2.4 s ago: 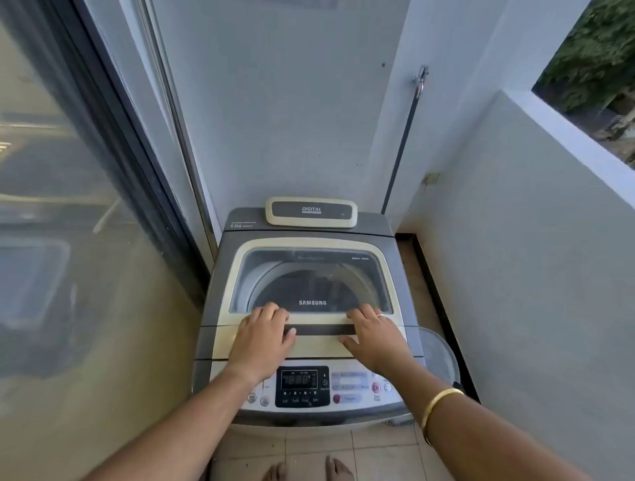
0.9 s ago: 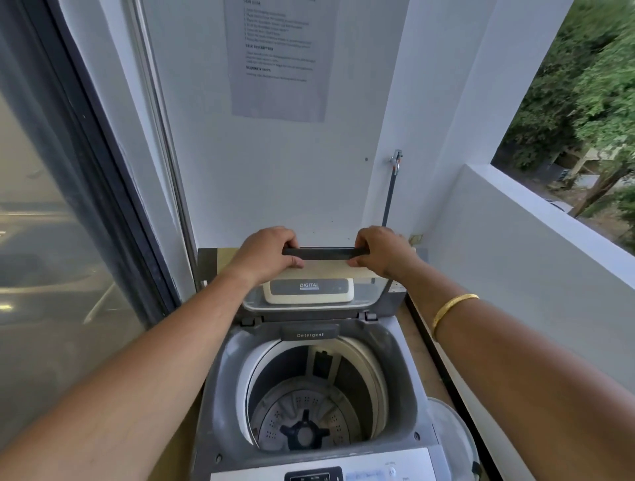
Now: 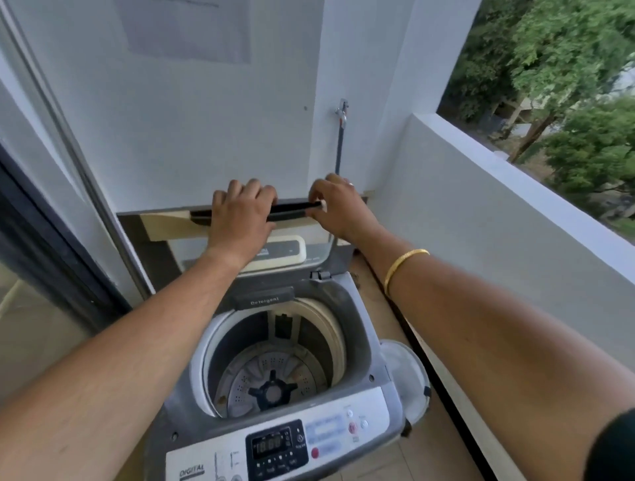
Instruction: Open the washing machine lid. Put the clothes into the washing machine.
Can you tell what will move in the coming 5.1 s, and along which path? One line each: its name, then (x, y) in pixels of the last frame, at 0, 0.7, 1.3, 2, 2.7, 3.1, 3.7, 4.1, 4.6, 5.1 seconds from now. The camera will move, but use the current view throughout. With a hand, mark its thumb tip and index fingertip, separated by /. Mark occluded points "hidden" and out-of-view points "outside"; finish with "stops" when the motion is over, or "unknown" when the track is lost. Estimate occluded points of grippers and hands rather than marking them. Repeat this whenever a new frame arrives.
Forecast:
washing machine lid with window: (243, 248) (254, 236) stops
taupe cloth garment: hidden (385, 387) (385, 387) (366, 400) (408, 350) (431, 335) (451, 275) (395, 260) (319, 276) (276, 291)
left hand: (275, 224)/(271, 201) (430, 255)/(424, 242) (396, 352)/(391, 355) (375, 412)/(373, 418) (402, 336)/(392, 338) (422, 320)/(414, 333) (456, 273)/(427, 253) (378, 229)/(377, 214) (355, 307)/(318, 215) (297, 236)/(282, 199)
right hand: (309, 210)/(312, 201) (449, 252)/(445, 252) (415, 348)/(411, 347) (377, 400)/(376, 389) (409, 345)/(417, 351) (434, 321)/(441, 333) (451, 232)/(438, 240) (406, 264)/(383, 230) (318, 228)/(300, 222) (312, 217)/(283, 223)

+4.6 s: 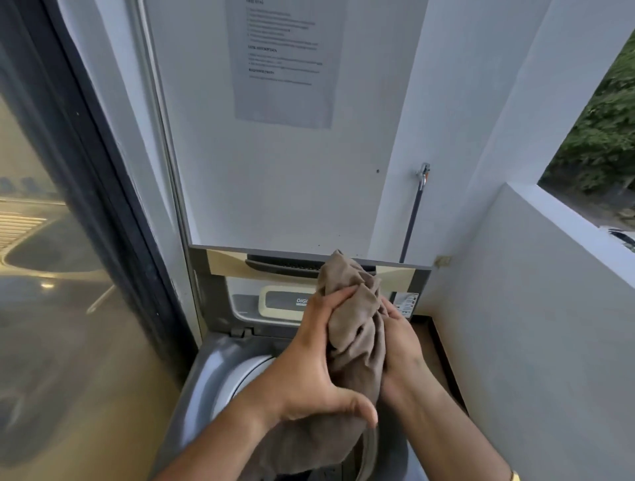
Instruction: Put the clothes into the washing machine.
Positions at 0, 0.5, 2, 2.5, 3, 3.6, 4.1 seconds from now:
taupe cloth garment: (347, 357) (294, 363) (297, 412) (296, 423) (295, 432) (338, 446) (338, 446)
left hand: (380, 410)/(359, 288) (328, 308)/(322, 266) (280, 431)/(266, 414) (285, 430)/(278, 406) (283, 433)/(276, 411) (333, 403)/(332, 386) (484, 412)/(485, 405)
right hand: (361, 299)/(344, 289) (353, 289)/(324, 287) (293, 417)/(298, 402) unknown

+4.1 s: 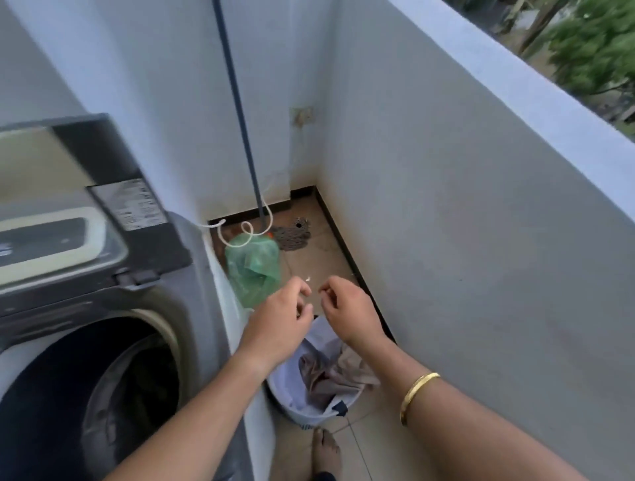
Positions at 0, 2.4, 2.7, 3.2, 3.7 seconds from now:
left hand: (310, 304)/(310, 295) outside outside unknown
right hand: (324, 294)/(325, 297) outside outside unknown

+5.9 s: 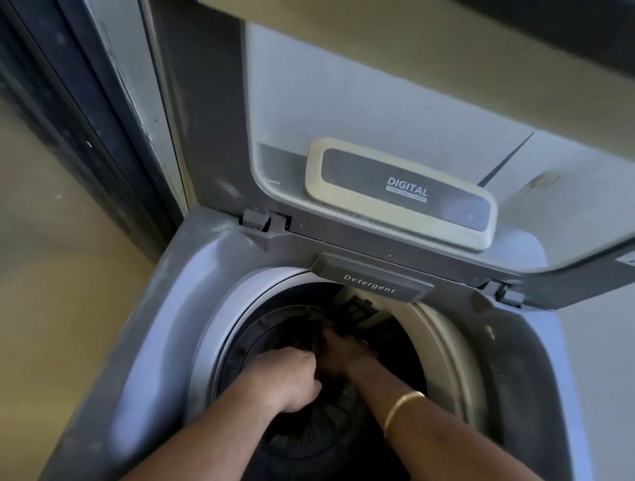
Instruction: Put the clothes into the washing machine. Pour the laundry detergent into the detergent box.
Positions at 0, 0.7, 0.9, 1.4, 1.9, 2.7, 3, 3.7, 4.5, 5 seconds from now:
taupe cloth garment: (319, 347) (322, 375) stops
gray detergent drawer: (371, 281) (371, 281) (373, 282) (370, 283) (368, 293) (354, 296) stops
left hand: (318, 380)/(303, 381) (332, 288)/(333, 288) (328, 272)/(331, 279) (320, 270)/(336, 280) (317, 286)/(330, 288) (349, 394)/(356, 400) (592, 422)/(600, 433) unknown
right hand: (306, 360)/(320, 330) (377, 300)/(386, 300) (374, 300)/(389, 299) (376, 306)/(379, 289) (372, 324)/(380, 307) (403, 409)/(397, 385) outside unknown

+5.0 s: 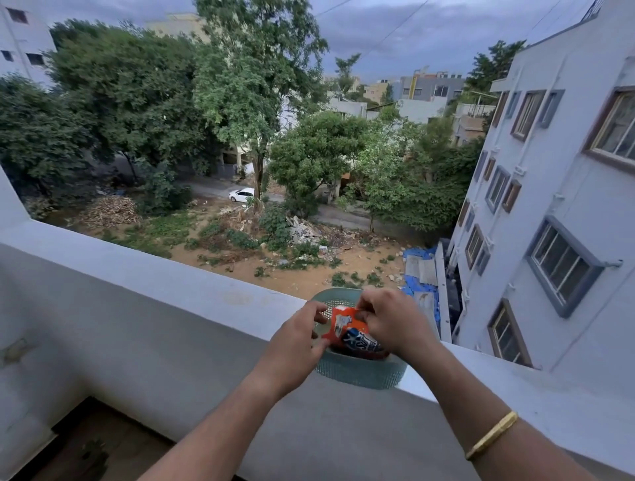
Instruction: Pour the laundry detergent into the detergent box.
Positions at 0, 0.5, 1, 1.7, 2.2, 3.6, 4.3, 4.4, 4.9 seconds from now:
orange Surf Excel detergent packet: (354, 335) (339, 271) (58, 337) hidden hidden outside outside outside outside
left hand: (328, 336)/(326, 309) (321, 311)/(300, 276) (93, 317)/(83, 301) unknown
right hand: (359, 312)/(361, 314) (352, 248)/(348, 248) (103, 262)/(87, 266) unknown

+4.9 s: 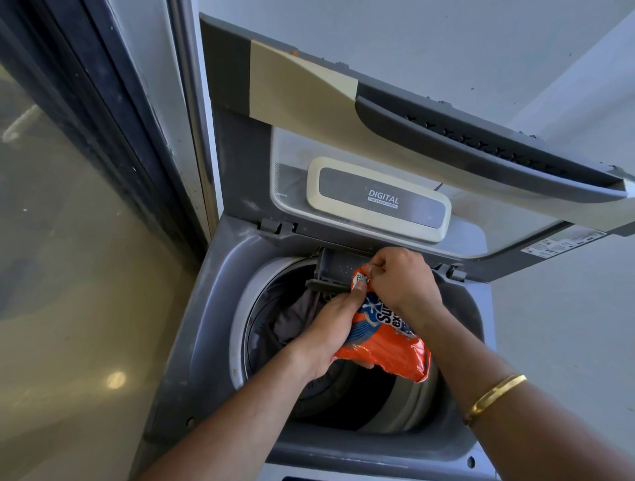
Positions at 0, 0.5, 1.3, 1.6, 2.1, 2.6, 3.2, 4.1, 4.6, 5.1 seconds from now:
orange Surf Excel detergent packet: (384, 328) (384, 329) (384, 328) (383, 332) (382, 331) (380, 332) (427, 329) hidden hidden outside
left hand: (364, 278)/(382, 299) (365, 282)/(383, 303) (366, 280)/(378, 301) (366, 282)/(381, 303) (363, 282)/(378, 302) (363, 284)/(375, 301) (429, 310)/(424, 298) unknown
right hand: (372, 263)/(373, 270) (374, 264)/(375, 272) (378, 261)/(379, 269) (379, 265)/(378, 272) (380, 266)/(377, 271) (380, 266)/(378, 271) (452, 295)/(453, 301) unknown

